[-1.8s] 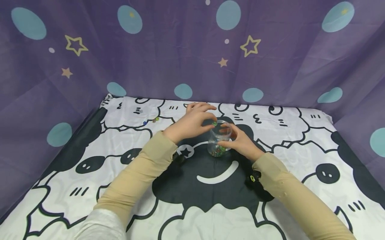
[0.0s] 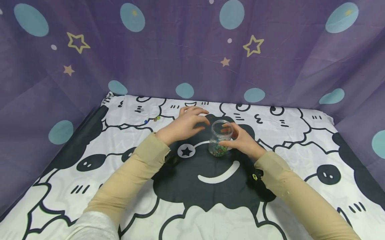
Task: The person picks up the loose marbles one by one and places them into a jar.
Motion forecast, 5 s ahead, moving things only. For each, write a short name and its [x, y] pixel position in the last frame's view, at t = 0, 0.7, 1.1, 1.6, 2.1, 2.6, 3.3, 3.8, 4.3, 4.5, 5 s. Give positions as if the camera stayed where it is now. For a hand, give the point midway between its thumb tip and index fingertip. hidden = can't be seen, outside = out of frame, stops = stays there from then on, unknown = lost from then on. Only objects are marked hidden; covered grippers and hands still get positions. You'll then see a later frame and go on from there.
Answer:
left hand: [203, 128] [187, 138] [179, 140] [169, 137] [158, 131] [147, 123] [142, 121] stops

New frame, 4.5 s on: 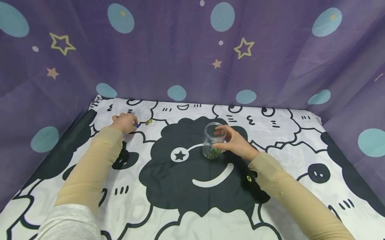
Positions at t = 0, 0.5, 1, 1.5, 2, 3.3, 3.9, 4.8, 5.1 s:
blue marble: [137, 125] [137, 125] [138, 125] [138, 125] [141, 125] [180, 130] [195, 130] [212, 126] hidden
left hand: [132, 127] [132, 127] [132, 126] [133, 127] [137, 126] [176, 133] [191, 132] [207, 128] [207, 128]

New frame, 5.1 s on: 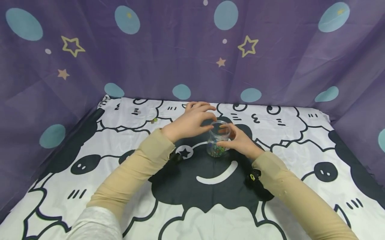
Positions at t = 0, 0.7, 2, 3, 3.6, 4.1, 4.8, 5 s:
left hand: [210, 126] [200, 131] [178, 137] [147, 129] [145, 123] stops

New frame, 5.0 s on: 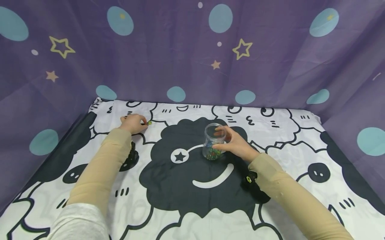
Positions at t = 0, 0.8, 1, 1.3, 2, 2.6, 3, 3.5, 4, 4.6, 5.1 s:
dark red marble: [147, 124] [147, 125] [146, 124] [146, 125] [147, 125] [161, 127] [175, 129] [189, 130] [206, 128] hidden hidden
left hand: [142, 126] [141, 126] [141, 126] [139, 126] [142, 127] [156, 129] [170, 132] [184, 132] [201, 130] [209, 130] [202, 132]

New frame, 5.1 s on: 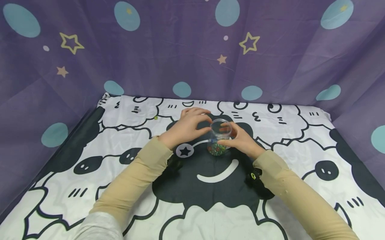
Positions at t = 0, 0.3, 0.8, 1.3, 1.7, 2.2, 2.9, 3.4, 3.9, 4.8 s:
left hand: [207, 127] [200, 130] [187, 133] [172, 130] [159, 124] [152, 119] [151, 116] [151, 118] stops

